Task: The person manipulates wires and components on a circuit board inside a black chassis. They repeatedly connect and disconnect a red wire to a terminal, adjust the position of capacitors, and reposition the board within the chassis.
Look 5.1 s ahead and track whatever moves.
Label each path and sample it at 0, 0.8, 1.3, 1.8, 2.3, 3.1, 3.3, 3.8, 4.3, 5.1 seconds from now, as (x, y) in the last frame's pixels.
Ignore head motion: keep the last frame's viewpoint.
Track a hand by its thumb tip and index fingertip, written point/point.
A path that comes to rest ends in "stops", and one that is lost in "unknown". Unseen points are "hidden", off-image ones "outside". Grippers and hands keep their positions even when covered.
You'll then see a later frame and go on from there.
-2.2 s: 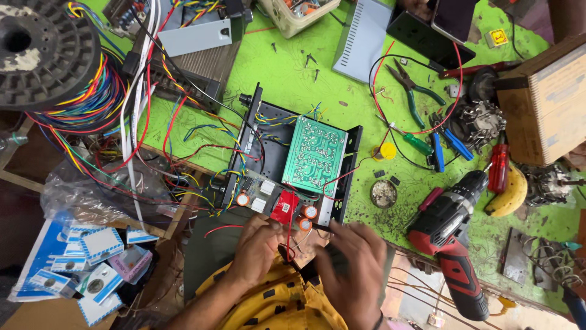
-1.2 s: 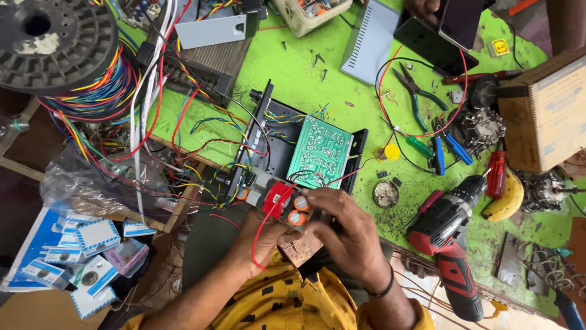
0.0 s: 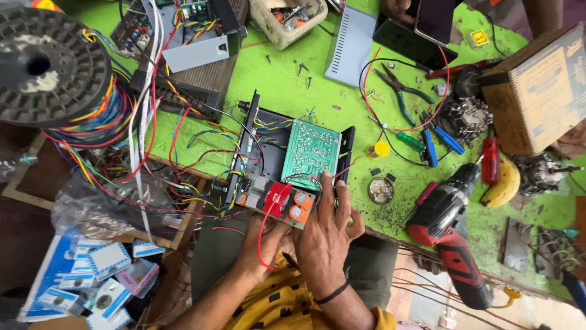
small black rectangular spacer: (391, 177) (391, 177) (391, 177) (391, 177) (391, 177) (391, 177) (391, 177) (393, 177) (407, 170) hidden
left hand: (291, 216)/(294, 203) (299, 216)/(308, 206) (307, 226)/(309, 210) (300, 218)/(305, 206) (299, 218)/(306, 208) (295, 223)/(302, 209) (289, 227)/(292, 207) (289, 223)/(295, 207) (297, 220)/(305, 207) (305, 228)/(309, 215)
right hand: (303, 223)/(313, 202) (316, 216)/(319, 210) (318, 224)/(320, 202) (315, 231)/(308, 209) (316, 231)/(306, 209) (366, 237)/(367, 229) (462, 201)/(458, 197) (402, 179)/(398, 175) (411, 174)/(416, 172) (319, 230)/(320, 220)

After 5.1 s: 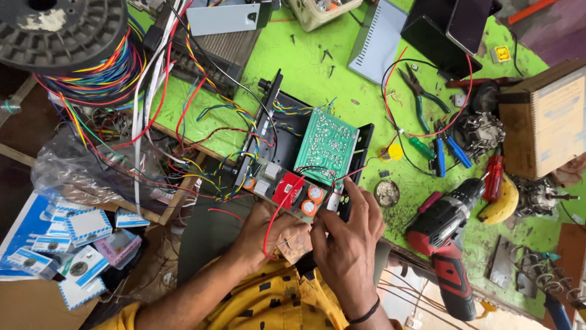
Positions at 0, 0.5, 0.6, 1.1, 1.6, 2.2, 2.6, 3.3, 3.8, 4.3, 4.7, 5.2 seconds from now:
power supply board with red transformer and orange capacitors: (286, 191) (287, 191) (288, 191) (286, 189) (285, 190) (282, 186) (281, 185) (279, 184) (267, 186) (268, 182) (280, 185) (285, 186)
small black rectangular spacer: (385, 173) (385, 173) (385, 173) (385, 173) (385, 173) (385, 173) (385, 173) (385, 173) (385, 173) (383, 170) (384, 198) hidden
left hand: (304, 221)/(309, 208) (301, 213)/(309, 202) (300, 213)/(307, 202) (298, 213)/(308, 202) (301, 215)/(307, 207) (295, 209)/(300, 188) (294, 207)/(298, 187) (294, 205)/(298, 186) (280, 208)/(288, 194) (281, 203)/(287, 186) (292, 208)/(301, 197) (300, 209)/(306, 198)
right hand: (320, 225)/(322, 216) (320, 218)/(322, 208) (319, 219)/(321, 206) (315, 226)/(317, 219) (316, 223)/(317, 216) (312, 216)/(315, 203) (308, 213)/(315, 193) (308, 216)/(312, 206) (385, 213)/(392, 204) (373, 167)/(384, 168) (382, 206)/(382, 196) (339, 219)/(344, 205)

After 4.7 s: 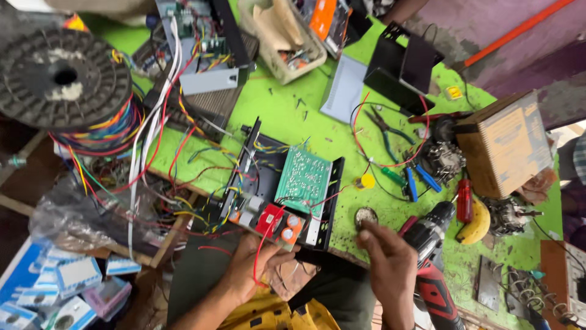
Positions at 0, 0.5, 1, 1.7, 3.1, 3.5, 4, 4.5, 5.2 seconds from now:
left hand: (279, 242)/(288, 231) (286, 242)/(292, 231) (285, 243)/(290, 228) (288, 245)/(294, 234) (284, 230)/(285, 217) (285, 232)/(288, 222) (285, 236)/(288, 218) (285, 234)/(289, 221) (285, 238)/(287, 226)
right hand: (364, 234)/(363, 224) (322, 249)/(325, 234) (303, 248)/(304, 238) (301, 248)/(305, 241) (294, 248)/(294, 236) (291, 252)/(293, 240) (294, 246)/(293, 231) (296, 245)/(294, 234) (302, 259)/(296, 244)

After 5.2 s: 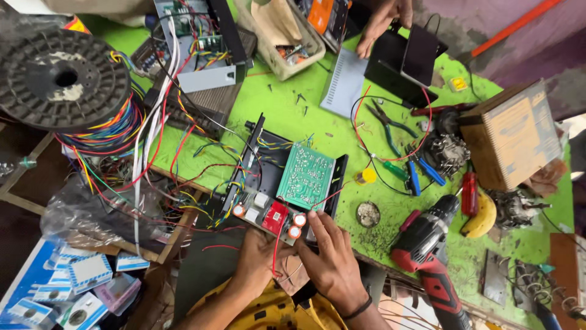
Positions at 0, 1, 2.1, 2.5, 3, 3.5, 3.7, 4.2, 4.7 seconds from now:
power supply board with red transformer and orange capacitors: (270, 216) (266, 220) (282, 213) (283, 212) (290, 213) (292, 213) stops
left hand: (288, 234)/(290, 222) (281, 237)/(290, 235) (297, 229)/(298, 222) (298, 229)/(297, 214) (304, 229)/(303, 217) (307, 227)/(309, 223) (303, 228)/(299, 217) (304, 228)/(308, 220) (304, 225)/(314, 220)
right hand: (305, 254)/(299, 239) (288, 253)/(304, 224) (309, 239)/(308, 214) (308, 243)/(309, 218) (316, 236)/(313, 221) (319, 233)/(309, 227) (310, 244)/(309, 227) (313, 238)/(322, 243) (311, 257)/(316, 237)

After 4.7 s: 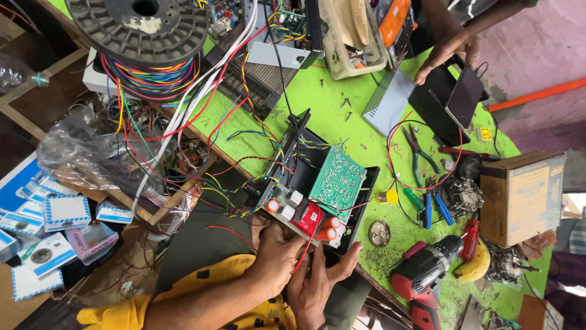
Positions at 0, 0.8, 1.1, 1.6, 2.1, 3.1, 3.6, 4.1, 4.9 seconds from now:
power supply board with red transformer and orange capacitors: (304, 215) (297, 216) (297, 216) (294, 213) (291, 212) (286, 227) (280, 233) (286, 230) (279, 229)
black metal chassis with green circuit board: (315, 179) (314, 184) (314, 183) (310, 180) (310, 181) (302, 192) stops
left hand: (315, 228)/(325, 225) (307, 234)/(305, 215) (307, 234)/(308, 217) (304, 231)/(305, 215) (299, 230)/(303, 221) (294, 247)/(291, 229) (291, 261)/(280, 275) (309, 228)/(310, 234) (275, 239)/(280, 235)
right hand: (307, 259)/(318, 242) (304, 242)/(311, 236) (304, 244)/(308, 237) (303, 245)/(307, 235) (300, 248)/(306, 235) (316, 256)/(336, 241) (291, 266)/(317, 242) (340, 258)/(352, 239) (326, 264)/(336, 253)

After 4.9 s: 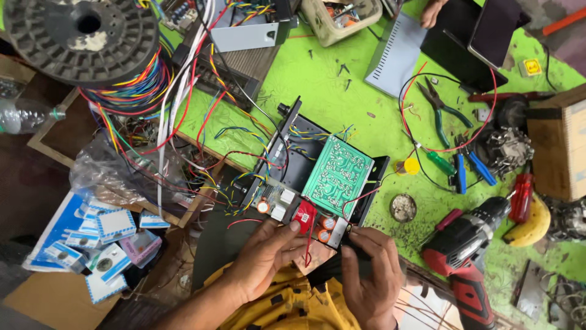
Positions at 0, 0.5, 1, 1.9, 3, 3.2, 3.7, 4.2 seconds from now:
power supply board with red transformer and orange capacitors: (296, 215) (294, 220) (290, 217) (287, 214) (285, 219) (285, 219) (284, 212) (284, 208)
left hand: (292, 226)/(299, 220) (287, 239)/(297, 216) (290, 235)/(304, 215) (272, 249)/(260, 239) (289, 239)/(295, 226) (289, 239)/(288, 217) (300, 236)/(296, 214) (296, 228)/(292, 208)
right hand: (345, 246)/(354, 234) (343, 233)/(343, 211) (334, 231)/(335, 222) (307, 251)/(325, 232) (303, 246)/(322, 237) (304, 245)/(323, 236) (305, 241)/(321, 230) (419, 201)/(434, 192)

